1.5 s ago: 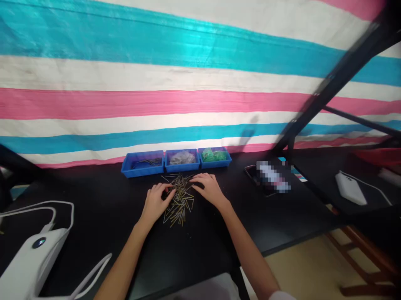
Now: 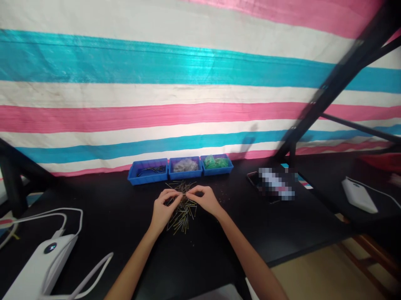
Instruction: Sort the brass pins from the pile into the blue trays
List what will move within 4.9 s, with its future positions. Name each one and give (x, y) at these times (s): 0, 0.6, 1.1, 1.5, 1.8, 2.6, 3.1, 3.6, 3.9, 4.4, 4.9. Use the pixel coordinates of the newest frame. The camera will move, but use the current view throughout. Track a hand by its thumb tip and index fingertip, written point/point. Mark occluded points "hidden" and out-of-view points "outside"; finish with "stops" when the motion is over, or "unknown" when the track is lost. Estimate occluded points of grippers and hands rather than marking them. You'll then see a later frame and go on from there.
thin metal pin: (184, 194) (183, 194) (161, 168) hidden hidden hidden hidden hidden hidden hidden hidden
thin metal pin: hidden hidden hidden hidden (187, 198) (186, 193) (186, 196) (185, 192) (183, 198) (183, 200) (173, 187)
left hand: (182, 197)/(182, 196) (180, 195)/(179, 195) (162, 169)/(161, 164) (180, 197)/(181, 193) (183, 198)/(183, 195) (185, 196)/(185, 194) (185, 196)/(185, 195) (184, 194)/(183, 194) (192, 204)/(192, 203) (190, 206)/(191, 203) (174, 189)/(173, 187)
right hand: (187, 196)/(187, 195) (187, 195)/(187, 192) (188, 205)/(189, 192) (190, 200)/(187, 195) (189, 198)/(188, 195) (188, 194)/(187, 185) (186, 199)/(185, 184) (188, 194)/(187, 194) (185, 198)/(184, 198) (185, 203)/(184, 201) (189, 198)/(189, 194)

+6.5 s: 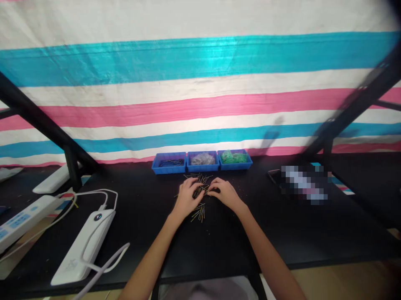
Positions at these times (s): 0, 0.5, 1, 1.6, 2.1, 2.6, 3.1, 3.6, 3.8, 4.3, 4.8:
thin metal pin: (207, 192) (209, 185) (205, 185) (206, 185) (204, 187) (203, 188) (170, 158) hidden hidden hidden hidden
thin metal pin: hidden hidden hidden hidden hidden hidden hidden (214, 193) (214, 189) (208, 187) (205, 186)
left hand: (202, 192)/(203, 186) (208, 193)/(208, 187) (204, 189)/(205, 185) (206, 191)/(206, 190) (202, 187)/(202, 186) (203, 190)/(202, 189) (173, 158)/(171, 155) (198, 187)/(200, 182) (199, 189)/(202, 185) (206, 192)/(207, 190) (204, 190)/(205, 188)
right hand: (208, 194)/(208, 192) (210, 184)/(209, 187) (207, 187)/(204, 187) (206, 187)/(202, 184) (204, 191)/(202, 192) (206, 186)/(205, 188) (213, 194)/(211, 186) (217, 196)/(216, 193) (217, 191)/(215, 190) (209, 187)/(210, 185) (207, 186)/(207, 185)

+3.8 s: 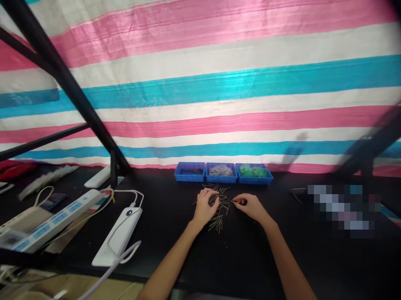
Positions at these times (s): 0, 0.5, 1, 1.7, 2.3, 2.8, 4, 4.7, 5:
thin metal pin: (231, 201) (226, 197) (224, 196) (223, 196) (221, 199) (223, 199) hidden hidden hidden
left hand: (217, 198)/(220, 195) (224, 201)/(225, 199) (222, 199)/(223, 198) (222, 198)/(222, 197) (220, 197)/(219, 196) (224, 202)/(223, 201) stops
right hand: (235, 203)/(233, 202) (227, 197)/(228, 196) (225, 196)/(225, 195) (224, 195)/(224, 195) (220, 202)/(220, 202) (223, 197)/(222, 198) (227, 204)/(226, 201) (225, 200)/(227, 202) (222, 201)/(224, 201)

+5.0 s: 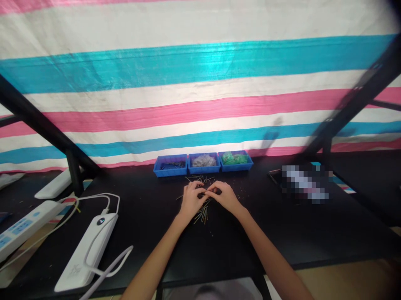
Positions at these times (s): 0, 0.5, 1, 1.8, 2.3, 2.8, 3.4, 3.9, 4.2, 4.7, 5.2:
thin metal pin: (206, 192) (206, 186) (208, 189) (207, 188) (197, 177) (179, 163) hidden hidden hidden hidden hidden
left hand: (209, 194)/(209, 193) (205, 186)/(205, 183) (208, 188)/(209, 186) (212, 192)/(211, 190) (198, 180)/(197, 178) (179, 164)/(179, 157) (212, 199)/(211, 184) (206, 192)/(207, 185) (205, 191)/(205, 185) (207, 190)/(207, 188) (205, 190)/(205, 189)
right hand: (207, 192)/(209, 192) (207, 191)/(206, 183) (207, 191)/(208, 197) (208, 188)/(206, 188) (206, 193)/(206, 192) (206, 201)/(208, 182) (211, 199)/(211, 184) (209, 193)/(208, 192) (209, 188)/(209, 188) (208, 187)/(208, 194) (206, 193)/(204, 196)

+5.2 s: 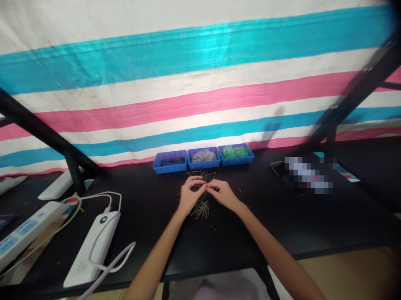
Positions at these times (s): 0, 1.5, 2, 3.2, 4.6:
thin metal pin: (207, 186) (176, 159) hidden hidden hidden
left hand: (205, 185)/(205, 184) (177, 160)/(176, 156) (204, 191)/(202, 179) (207, 192)/(208, 184) (203, 185)/(204, 185)
right hand: (206, 188)/(205, 191) (211, 191)/(211, 189) (210, 195)/(209, 183) stops

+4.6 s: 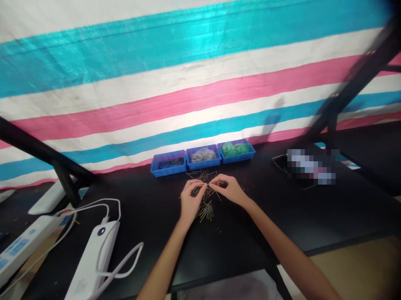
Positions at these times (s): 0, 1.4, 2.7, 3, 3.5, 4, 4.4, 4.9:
thin metal pin: hidden (210, 183) (203, 188) (204, 189) (205, 186) (207, 189) (203, 188) (176, 171)
left hand: (206, 186)/(206, 186) (191, 193)/(191, 190) (202, 187)/(200, 182) (204, 189)/(203, 188) (203, 189)/(203, 187) (210, 195)/(209, 193) (202, 189)/(201, 188) (178, 173)/(175, 169)
right hand: (211, 185)/(211, 186) (213, 184)/(211, 185) (206, 193)/(206, 195) (206, 194)/(205, 196) (209, 186)/(209, 188) (208, 189)/(207, 189) (207, 191)/(207, 191) (210, 187)/(210, 188)

